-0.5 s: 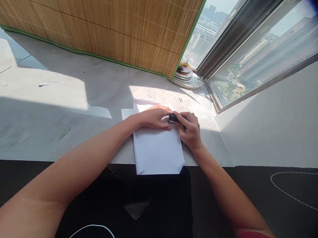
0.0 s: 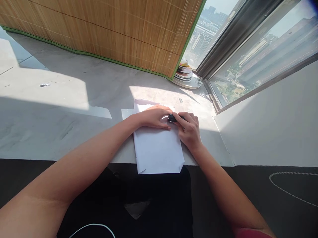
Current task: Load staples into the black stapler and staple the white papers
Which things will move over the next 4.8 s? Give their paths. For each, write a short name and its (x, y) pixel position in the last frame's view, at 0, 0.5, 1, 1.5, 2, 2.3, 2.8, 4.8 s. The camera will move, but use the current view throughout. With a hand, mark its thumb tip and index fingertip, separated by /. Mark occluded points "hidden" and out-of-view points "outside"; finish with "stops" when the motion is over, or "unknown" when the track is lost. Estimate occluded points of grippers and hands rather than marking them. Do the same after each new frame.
black stapler: (176, 119) (179, 118) (186, 113) (186, 112) (159, 120) (177, 121) (174, 123) (174, 123)
white papers: (158, 142) (158, 142) (158, 142) (158, 142) (163, 143) (181, 144) (139, 139) (139, 139)
left hand: (171, 129)/(174, 121) (170, 129)/(170, 120) (170, 109)/(169, 107) (99, 105)/(98, 98) (84, 110)/(84, 100) (85, 110)/(84, 100) (85, 112)/(85, 102) (123, 129)/(128, 117)
right hand: (177, 123)/(170, 112) (183, 119)/(176, 111) (189, 118)/(190, 105) (189, 116)/(190, 110) (161, 124)/(162, 121) (177, 124)/(180, 120) (166, 108)/(166, 101) (147, 110)/(144, 112)

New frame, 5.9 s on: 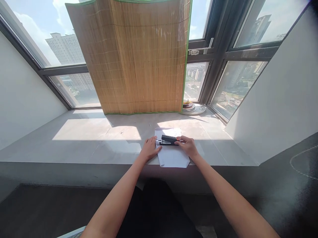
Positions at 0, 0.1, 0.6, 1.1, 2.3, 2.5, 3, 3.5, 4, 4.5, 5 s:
strip of staples: hidden hidden hidden hidden (151, 143) (153, 142) (157, 141) (190, 124) stops
left hand: (160, 146)/(158, 137) (160, 146)/(158, 137) (159, 141)/(155, 135) (149, 137)/(156, 132) (147, 138)/(149, 132) (149, 136)/(154, 130) (150, 134)/(159, 130) (151, 127)/(153, 126) (150, 130)/(152, 131) (149, 135)/(154, 134) (159, 139)/(162, 136)
right hand: (175, 141)/(177, 141) (175, 141)/(177, 141) (174, 145)/(172, 140) (175, 147)/(168, 148) (176, 143)/(175, 138) (177, 142)/(175, 141) (159, 142)/(157, 143) (190, 126)/(189, 127) (190, 126)/(187, 125) (174, 140)/(172, 135) (172, 143)/(170, 138)

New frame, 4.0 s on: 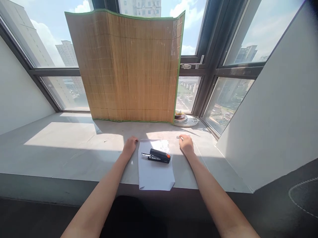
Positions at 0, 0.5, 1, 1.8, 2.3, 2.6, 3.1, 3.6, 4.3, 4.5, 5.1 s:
left hand: (137, 141)/(139, 142) (134, 147)/(140, 145) (144, 152)/(148, 149) (148, 156)/(150, 155) (148, 155)/(150, 152) (149, 155)/(150, 153) (151, 156)/(152, 154) (143, 147)/(145, 147) (142, 135)/(144, 136) (144, 129)/(144, 131) (152, 150)/(153, 149)
right hand: (180, 140)/(178, 138) (160, 154)/(158, 149) (158, 158)/(157, 152) (158, 158)/(156, 152) (158, 158)/(156, 152) (158, 157)/(156, 152) (159, 157)/(156, 152) (159, 158)/(156, 152) stops

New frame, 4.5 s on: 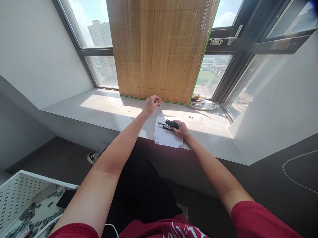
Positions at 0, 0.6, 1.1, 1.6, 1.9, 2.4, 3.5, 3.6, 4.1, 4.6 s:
black stapler: (171, 125) (171, 125) (171, 124) (171, 124) (171, 124) (174, 130) (190, 123) (190, 123) (186, 123) (187, 123)
white papers: (168, 132) (168, 132) (168, 132) (168, 132) (168, 132) (168, 132) (170, 131) (170, 131) (175, 132) (172, 134)
left hand: (160, 100)/(160, 101) (164, 120)/(165, 119) (163, 124)/(164, 124) (164, 125)/(165, 125) (164, 125)/(165, 123) (169, 135)/(172, 126) (156, 122)/(160, 121) (157, 122)/(160, 121) (163, 125)/(170, 124) (170, 129)/(179, 130)
right hand: (171, 127)/(170, 123) (170, 126)/(169, 123) (170, 126)/(169, 122) (171, 126)/(170, 123) (171, 126)/(170, 122) (172, 133)/(170, 129) (190, 124)/(189, 119) (189, 124)/(188, 119) (187, 125)/(183, 118) (188, 124)/(184, 118)

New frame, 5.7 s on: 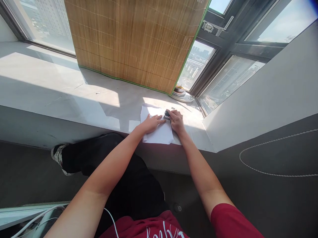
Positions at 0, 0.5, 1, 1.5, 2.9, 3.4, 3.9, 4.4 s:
black stapler: (168, 115) (167, 116) (169, 115) (179, 112) (127, 102) (127, 102) (127, 102) hidden
left hand: (157, 122)/(166, 122) (156, 123)/(166, 121) (156, 122)/(165, 122) (148, 115)/(157, 111) (140, 110)/(140, 110) (124, 105)/(123, 117) (145, 111)/(134, 119) (143, 110)/(133, 114)
right hand: (170, 116)/(166, 110) (170, 116)/(164, 111) (171, 118)/(166, 110) (177, 113)/(178, 111) (164, 110)/(163, 107) (132, 101)/(132, 97) (140, 95)/(138, 102) unknown

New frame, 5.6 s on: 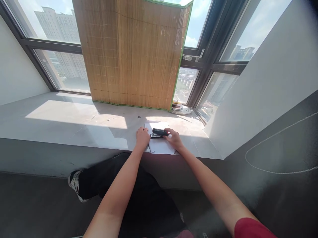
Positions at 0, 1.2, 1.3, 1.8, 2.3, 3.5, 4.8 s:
black stapler: (160, 134) (160, 133) (159, 133) (158, 131) (153, 131) (161, 134) (161, 134)
strip of staples: hidden hidden hidden hidden (143, 135) (152, 128) (175, 123)
left hand: (145, 134)/(148, 131) (140, 124)/(144, 122) (139, 124)/(143, 122) (137, 126)/(140, 121) (134, 126)/(140, 119) (133, 122)/(138, 122) (139, 121)/(142, 121)
right hand: (163, 136)/(163, 131) (163, 134)/(165, 128) (162, 135)/(163, 129) (159, 134)/(158, 130) (158, 134)/(154, 129) (155, 128)/(154, 129) (177, 130)/(176, 133)

